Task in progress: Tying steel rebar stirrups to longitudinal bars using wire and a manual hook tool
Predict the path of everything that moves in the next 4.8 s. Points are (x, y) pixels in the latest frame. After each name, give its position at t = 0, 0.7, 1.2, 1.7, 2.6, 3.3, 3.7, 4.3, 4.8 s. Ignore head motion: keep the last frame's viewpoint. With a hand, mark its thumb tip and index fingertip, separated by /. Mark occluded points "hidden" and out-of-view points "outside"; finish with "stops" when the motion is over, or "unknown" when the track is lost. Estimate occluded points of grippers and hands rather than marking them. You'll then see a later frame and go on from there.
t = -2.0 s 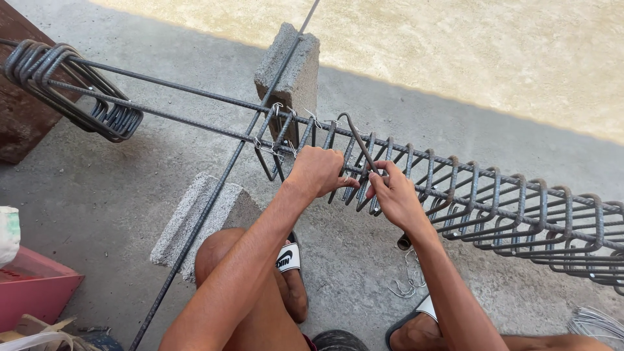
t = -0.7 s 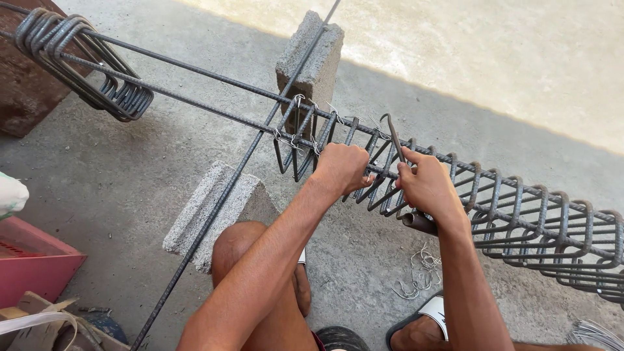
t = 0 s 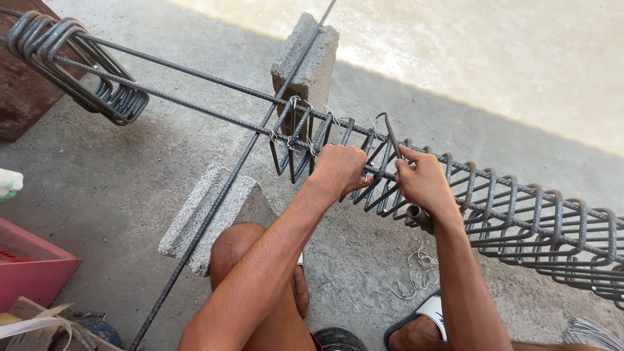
T-handled steel hook tool: (399, 156) (393, 156) (406, 173) (390, 252) (360, 242) (353, 248) (361, 246) (368, 244) (375, 240)
left hand: (368, 182)/(348, 165) (371, 182)/(349, 164) (370, 176)/(350, 167) (369, 171)/(341, 167) (361, 170)/(347, 171) stops
right hand: (398, 165)/(395, 150) (395, 165)/(392, 151) (409, 183)/(405, 166) (394, 265)/(382, 243) (362, 250)/(352, 233) (348, 268)/(339, 235) (351, 286)/(358, 252) (348, 334)/(382, 248) (364, 325)/(391, 240)

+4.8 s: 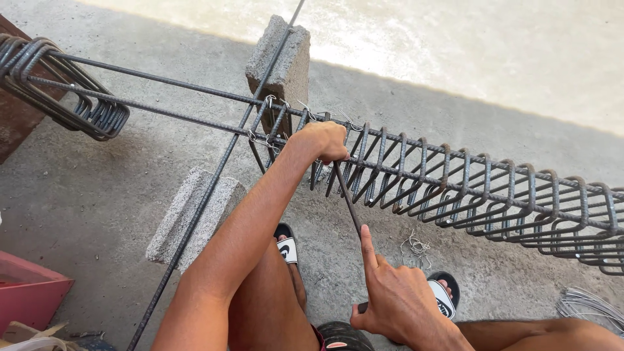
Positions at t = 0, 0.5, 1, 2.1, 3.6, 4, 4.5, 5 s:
T-handled steel hook tool: (357, 226) (357, 233) (361, 230) (358, 230) (388, 230) (388, 231) (386, 222) (385, 229)
right hand: (352, 310)/(372, 225) (347, 315)/(364, 234) (359, 314)/(368, 240) (355, 307)/(372, 238) (413, 280)/(414, 248) (410, 269)/(412, 247) (413, 262)/(414, 242) (403, 267)/(406, 250)

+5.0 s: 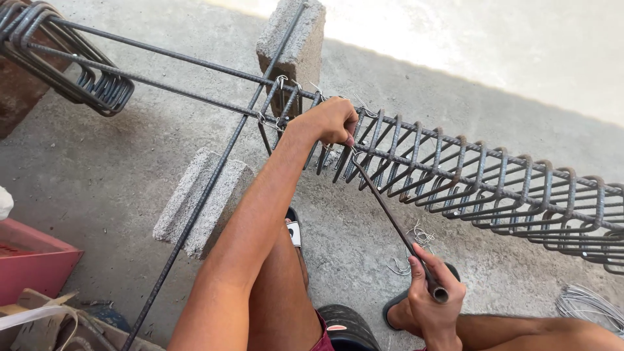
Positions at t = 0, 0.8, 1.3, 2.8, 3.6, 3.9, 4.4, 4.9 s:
T-handled steel hook tool: (395, 222) (394, 219) (400, 212) (448, 209) (391, 125) (395, 122) (435, 198) (418, 239)
looped piece of tie wire: (354, 153) (353, 151) (354, 149) (349, 146) (363, 150) (362, 148) (361, 149) (367, 155)
left hand: (348, 146)/(344, 143) (352, 145)/(345, 141) (353, 145)/(347, 141) (356, 108)/(353, 109) (357, 153)/(359, 147) (354, 150)/(357, 146) (359, 150)/(354, 145) (360, 151)/(355, 145)
right hand: (411, 262)/(416, 245) (411, 259)/(416, 245) (424, 248)/(424, 238) (477, 264)/(474, 234) (402, 154)/(405, 139) (405, 156)/(408, 139) (463, 256)/(463, 228) (454, 302)/(444, 295)

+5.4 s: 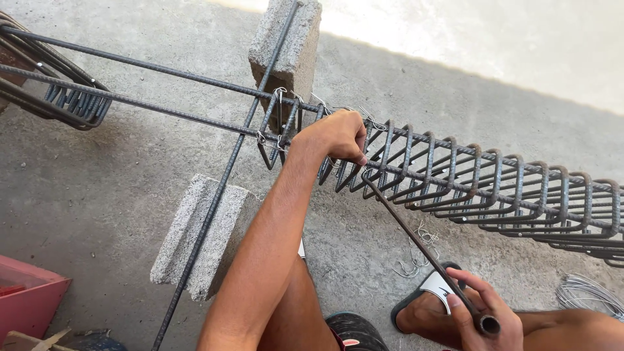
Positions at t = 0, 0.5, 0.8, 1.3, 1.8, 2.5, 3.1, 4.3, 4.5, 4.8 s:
T-handled steel hook tool: (419, 246) (406, 239) (395, 241) (399, 238) (408, 253) (419, 158) (387, 141) (373, 144) (365, 143) (383, 141)
looped piece of tie wire: (367, 170) (363, 168) (361, 168) (360, 170) (345, 163) stops
left hand: (362, 166)/(355, 159) (364, 165)/(355, 159) (359, 165)/(354, 159) (359, 167)/(353, 158) (359, 130)/(356, 131) (359, 147)/(352, 153) (356, 148)/(350, 156) (349, 143)/(348, 153) stops
right hand: (450, 304)/(453, 276) (444, 297)/(436, 269) (425, 297)/(418, 271) (431, 297)/(425, 269) (448, 304)/(440, 279) (441, 205)/(441, 184) (409, 179)/(408, 163) (358, 192)/(377, 170) (355, 192)/(372, 167) (371, 187)/(389, 163)

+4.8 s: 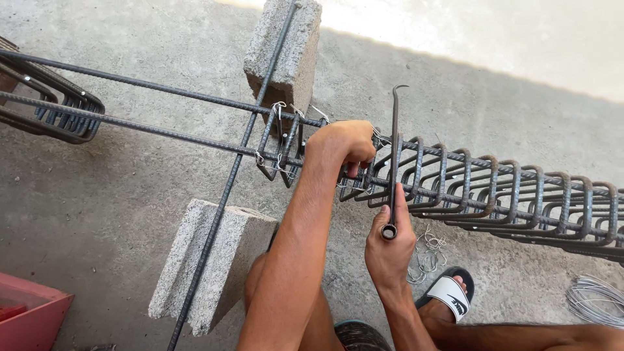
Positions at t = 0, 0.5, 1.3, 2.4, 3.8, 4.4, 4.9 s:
T-handled steel hook tool: (394, 161) (398, 161) (483, 196) (549, 227) (599, 268) (578, 255) (585, 271)
left hand: (360, 165)/(358, 174) (351, 150)/(354, 161) (349, 99)/(340, 116) (380, 100)/(364, 73) (397, 267)/(399, 263) (411, 277)/(412, 274) (396, 258)/(398, 258)
right hand: (382, 211)/(401, 185) (394, 211)/(409, 184) (479, 254)/(497, 226) (554, 282)/(562, 254) outside/(602, 320) (577, 332)/(586, 297) (576, 329)/(588, 296)

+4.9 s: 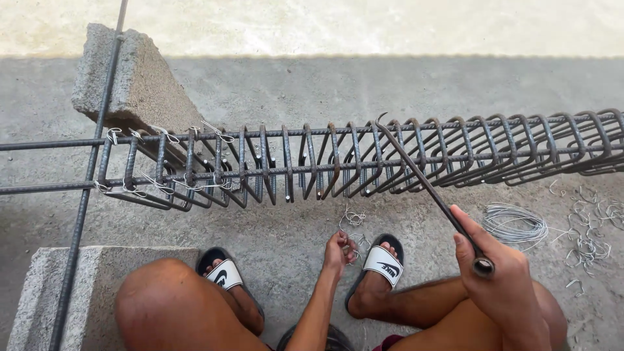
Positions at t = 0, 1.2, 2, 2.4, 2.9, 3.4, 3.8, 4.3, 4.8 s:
T-handled steel hook tool: (429, 187) (387, 127) (369, 149) (369, 144) stops
folded piece of tie wire: (347, 244) (272, 127) (272, 116) (296, 143) (330, 138) (344, 157) (345, 166) (339, 190) (360, 201)
left hand: (343, 239)/(344, 238) (269, 109)/(274, 126) (270, 111)/(274, 123) (291, 112)/(292, 132) (321, 124)/(315, 119) (321, 146)/(325, 172) (316, 168)/(331, 191) (325, 187)/(313, 212) (356, 215)/(348, 228)
right hand: (460, 243)/(459, 211) (408, 174)/(398, 141) (365, 226)/(373, 161) (389, 196)/(408, 141) (321, 157)/(314, 166) (353, 170)/(345, 191) (376, 156)/(366, 191) (350, 193)/(369, 214) (371, 197)/(384, 229)

